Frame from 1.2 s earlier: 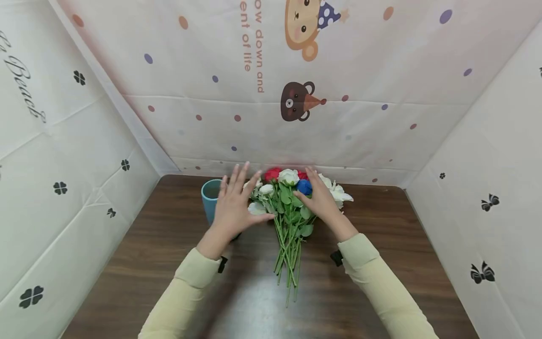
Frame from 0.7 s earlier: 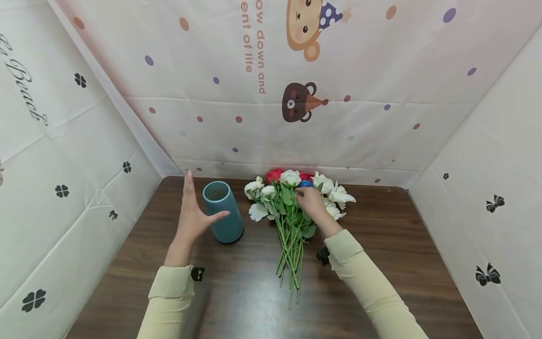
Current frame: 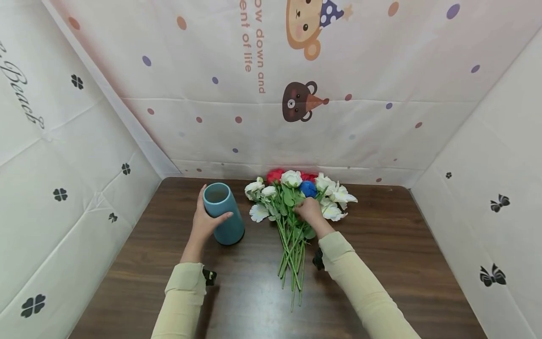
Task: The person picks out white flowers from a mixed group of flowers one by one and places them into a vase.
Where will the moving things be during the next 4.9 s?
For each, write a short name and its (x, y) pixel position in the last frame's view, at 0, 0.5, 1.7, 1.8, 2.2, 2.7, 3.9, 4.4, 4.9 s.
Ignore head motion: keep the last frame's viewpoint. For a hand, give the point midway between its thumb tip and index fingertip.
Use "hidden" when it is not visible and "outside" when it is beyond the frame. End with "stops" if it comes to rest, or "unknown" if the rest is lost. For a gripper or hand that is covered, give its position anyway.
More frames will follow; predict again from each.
white rose with leafy stem: (291, 179) (292, 179) (293, 165) (293, 162) (294, 152) (294, 142) hidden hidden (257, 169)
right hand: (297, 215) (295, 212) (296, 199) (296, 196) (298, 188) (298, 180) unknown

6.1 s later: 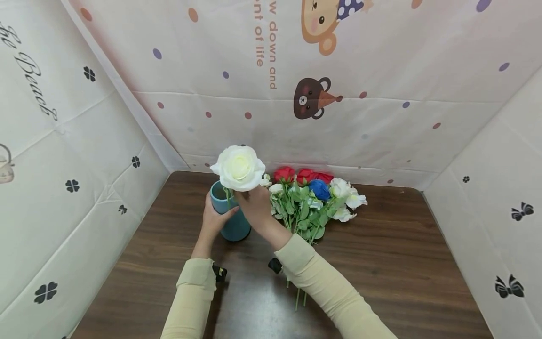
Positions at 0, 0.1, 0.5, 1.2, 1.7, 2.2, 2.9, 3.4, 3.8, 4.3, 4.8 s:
white rose with leafy stem: (239, 169) (236, 170) (226, 171) (218, 178) (210, 178) stops
white rose with leafy stem: (340, 188) (340, 188) (340, 188) (340, 188) (340, 188) (340, 188) (341, 188) (344, 188) (343, 179) (346, 160) (350, 158)
right hand: (237, 187) (235, 190) (236, 195) (230, 196) (270, 202) (319, 223) (318, 229) (322, 220) (322, 216) (322, 207) (317, 204)

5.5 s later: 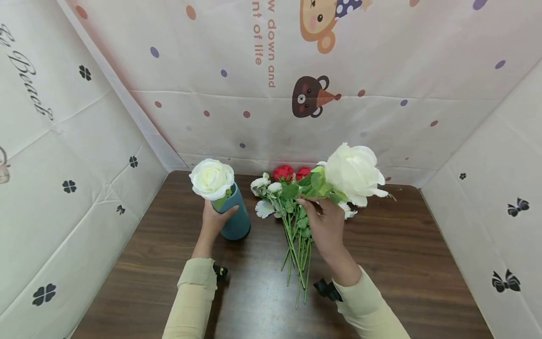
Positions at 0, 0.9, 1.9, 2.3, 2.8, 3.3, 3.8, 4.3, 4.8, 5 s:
white rose with leafy stem: (351, 174) (316, 169) (284, 153) (254, 168) (219, 167) (209, 180) (219, 178) stops
right hand: (301, 198) (254, 183) (248, 188) (234, 190) (224, 198) (219, 202) (226, 204) (284, 205) (332, 219) (331, 219)

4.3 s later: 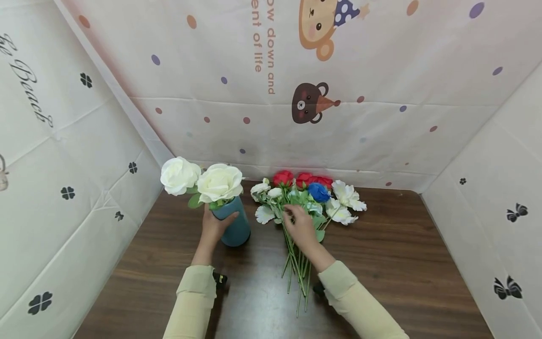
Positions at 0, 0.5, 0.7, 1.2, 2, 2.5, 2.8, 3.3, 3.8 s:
white ruffled flower with yellow center: (348, 196) (348, 196) (348, 195) (349, 193) (358, 176) (357, 166) (356, 164) (343, 158) (309, 159)
right hand: (284, 211) (332, 224) (331, 224) (332, 220) (342, 207) (342, 199) (337, 195) (300, 185) (264, 182)

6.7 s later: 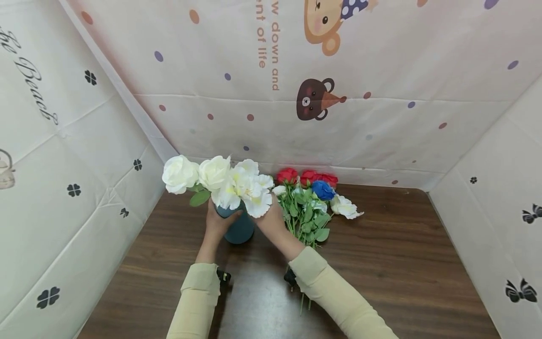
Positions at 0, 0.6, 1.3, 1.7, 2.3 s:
right hand: (255, 197) (322, 209) (337, 221) stops

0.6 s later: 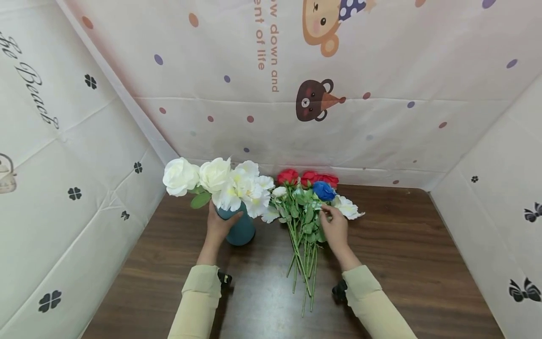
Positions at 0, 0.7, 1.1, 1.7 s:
right hand: (323, 210) (338, 221) stops

